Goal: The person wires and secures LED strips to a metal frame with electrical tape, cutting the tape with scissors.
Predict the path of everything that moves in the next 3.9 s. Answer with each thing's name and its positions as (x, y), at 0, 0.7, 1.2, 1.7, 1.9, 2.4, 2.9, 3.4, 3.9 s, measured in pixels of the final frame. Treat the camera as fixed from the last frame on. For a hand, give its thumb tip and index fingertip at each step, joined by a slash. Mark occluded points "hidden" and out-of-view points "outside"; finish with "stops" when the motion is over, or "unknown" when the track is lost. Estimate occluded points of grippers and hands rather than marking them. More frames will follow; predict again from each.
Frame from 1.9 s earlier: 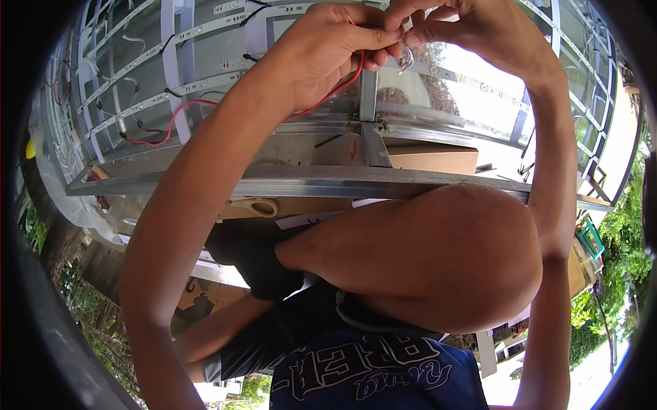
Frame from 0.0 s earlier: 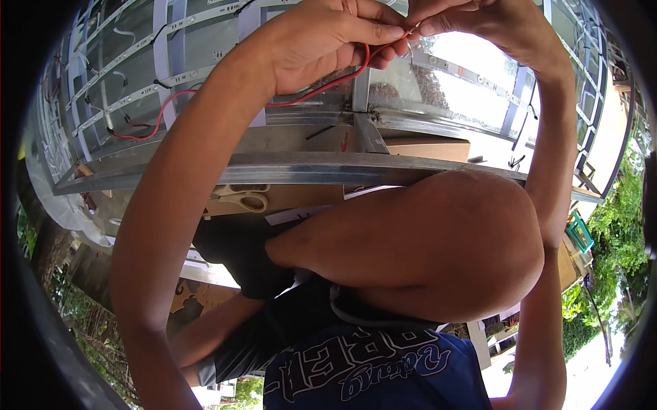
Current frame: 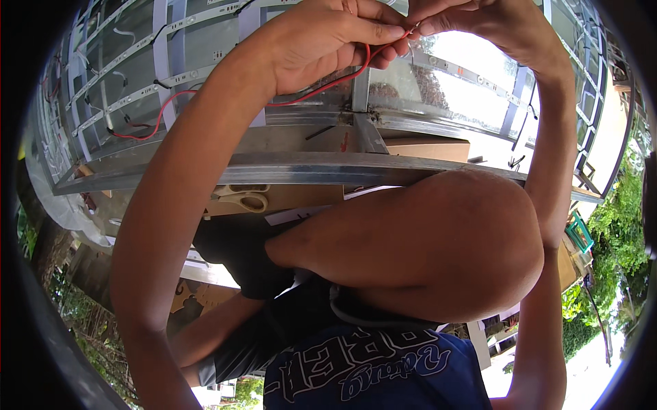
red and black wire: (334, 84) (330, 76) (327, 77) (215, 102) (210, 95) (204, 97) (216, 101) (209, 101) (205, 98)
white wire lead: (410, 45) (407, 45) (402, 45) (407, 53) (401, 48) (401, 44) (396, 45) (393, 38) (392, 37)
left hand: (393, 32)/(408, 38) (393, 34)/(397, 41) (389, 31)/(398, 40) (404, 43)/(407, 51) (391, 36)/(397, 46) (388, 35)/(394, 46) (383, 37)/(382, 35) (375, 33)/(378, 37) (366, 25)/(374, 26)
right hand: (423, 29)/(405, 16) (424, 7)/(426, 8) (409, 24)/(394, 12) (418, 24)/(421, 26) (422, 14)/(420, 7) (408, 23)/(408, 23) (398, 32)/(404, 44) (388, 22)/(393, 30) (387, 5)/(383, 10)

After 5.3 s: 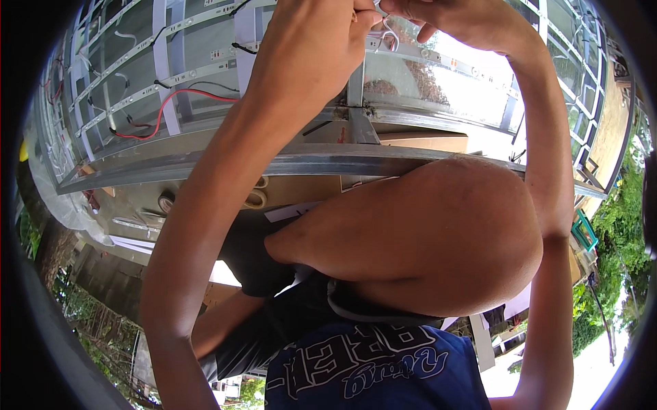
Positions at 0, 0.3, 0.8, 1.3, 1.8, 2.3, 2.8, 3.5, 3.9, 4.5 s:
red and black wire: (219, 97) (221, 94) (208, 98) (210, 96) (204, 95) (283, 105) (298, 97) (210, 97) (208, 98) (204, 95)
white wire lead: (389, 35) (390, 35) (384, 32) (387, 33) (385, 34) (366, 31) (382, 41) (386, 34) stops
left hand: (376, 16)/outside (369, 14)/outside (349, 15)/(357, 4) (354, 16)/(356, 10) (346, 20)/(346, 20) (339, 15)/(337, 24) (343, 24)/(347, 39) (348, 25)/(350, 24) (350, 24)/(347, 16) (353, 21)/(340, 4)
right hand: (395, 12)/(395, 15) outside/(388, 20) (381, 24)/(379, 27) (384, 26)/(377, 22) (385, 23)/(384, 25) (382, 28)/(377, 13) (370, 30)/(370, 18) (372, 14)/outside (365, 16)/(365, 11) (373, 20)/(367, 14)

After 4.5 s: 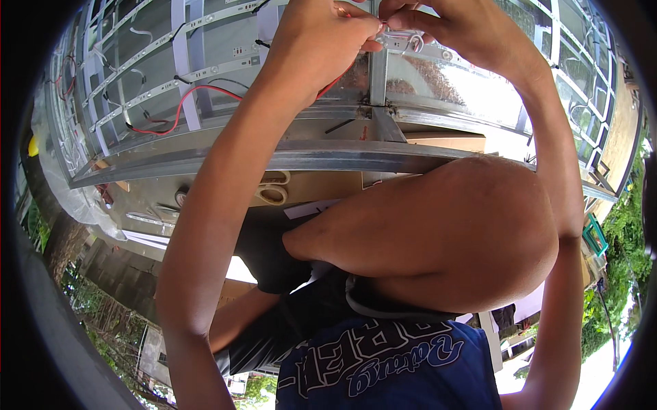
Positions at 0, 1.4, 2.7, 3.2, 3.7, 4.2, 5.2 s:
red and black wire: (226, 92) (336, 80) (235, 93) (328, 74) (306, 85) (231, 91) (231, 87)
white wire lead: (406, 36) (397, 27) (406, 35) (401, 27) (390, 26) (422, 40) hidden
left hand: (374, 22)/(361, 5) (380, 20)/(365, 2) (390, 13)/outside (380, 8)/(380, 7) outside (422, 25)/(427, 15) (435, 44)/(445, 16)
right hand: (394, 22)/(387, 15) (401, 32)/(399, 17) (416, 16)/(406, 10) (412, 7)/outside (423, 51)/(406, 38) (449, 44)/(440, 34) (453, 57)/(445, 47)

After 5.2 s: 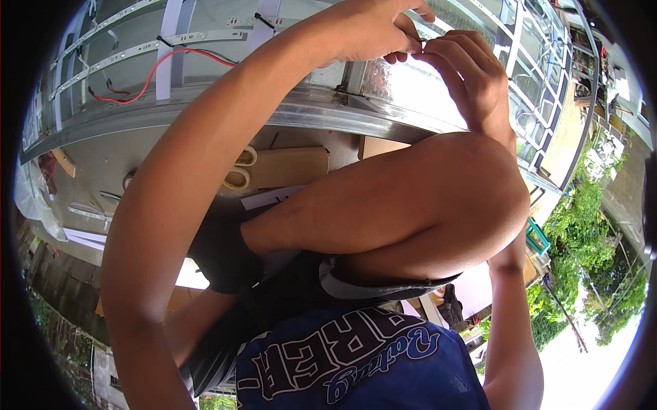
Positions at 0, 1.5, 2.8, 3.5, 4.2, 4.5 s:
red and black wire: (214, 57) (370, 61) (372, 56) (367, 57) (397, 62) (217, 65)
left hand: (414, 47)/(424, 27) (407, 58)/(406, 28) (413, 54)/(424, 30) (414, 58)/(422, 31) (426, 58)/(433, 49) (423, 55)/(433, 56)
right hand: (429, 59)/(426, 50) (422, 62)/(425, 55) (425, 67)/(442, 47) (452, 46)/(434, 66) (442, 67)/(435, 60) (430, 63)/(441, 47)

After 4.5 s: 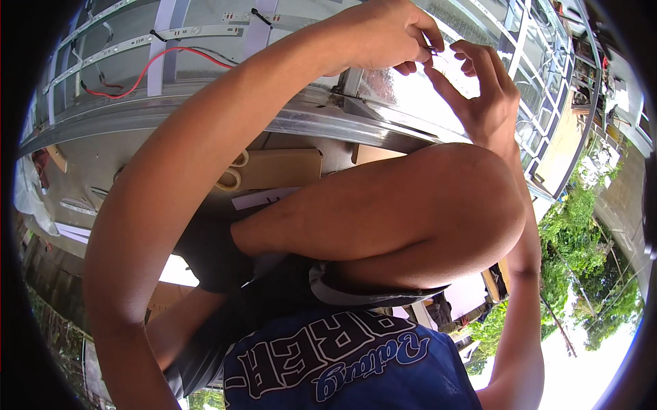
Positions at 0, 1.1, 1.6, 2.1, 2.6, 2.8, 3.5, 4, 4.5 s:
red and black wire: (212, 59) (221, 59) (218, 59) (224, 55) (221, 60) (228, 56) (216, 44) (214, 48) (212, 52)
left hand: (427, 58)/(438, 59) (427, 57)/(433, 54) (428, 54)/(431, 52) (430, 57)/(429, 47) (431, 55)/(431, 45) (433, 60)/(435, 50) (385, 47)/(386, 41) (385, 44)/(389, 36) (409, 45)/(410, 42)
right hand: (435, 66)/(447, 51) (449, 59)/(444, 79) (443, 62)/(447, 54) (457, 65)/(440, 72) (442, 68)/(440, 57) (451, 61)/(439, 76) (396, 63)/(409, 64) (414, 59)/(423, 43) (447, 55)/(439, 60)

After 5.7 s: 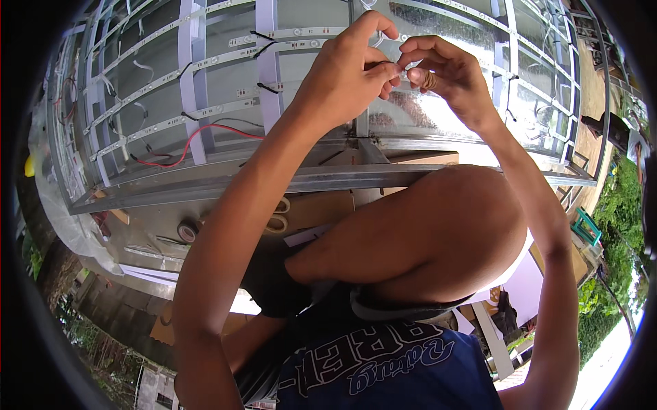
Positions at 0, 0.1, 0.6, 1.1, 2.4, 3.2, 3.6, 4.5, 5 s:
red and black wire: (239, 132) (239, 132) (243, 127) (239, 126) (380, 82) (382, 87) (378, 80) (392, 72) (393, 70)
white wire lead: (404, 75) (402, 76) (398, 78) (395, 80) (422, 79) (424, 84) (402, 79) (400, 78) (397, 80)
left hand: (395, 68)/(396, 52) (394, 69)/(396, 55) (393, 80)/(393, 73) (391, 75)/(390, 69) (393, 78)/(400, 68) (391, 84)/(398, 74) (392, 84)/(389, 70) (396, 83)/(394, 70) (388, 77)/(389, 67)
right hand: (406, 72)/(401, 53) (401, 75)/(400, 60) (399, 79)/(405, 72) (403, 69)/(397, 68) (403, 87)/(415, 73) (408, 88)/(416, 74) (410, 90)/(408, 65) (414, 64)/(410, 39) (409, 68)/(401, 68)

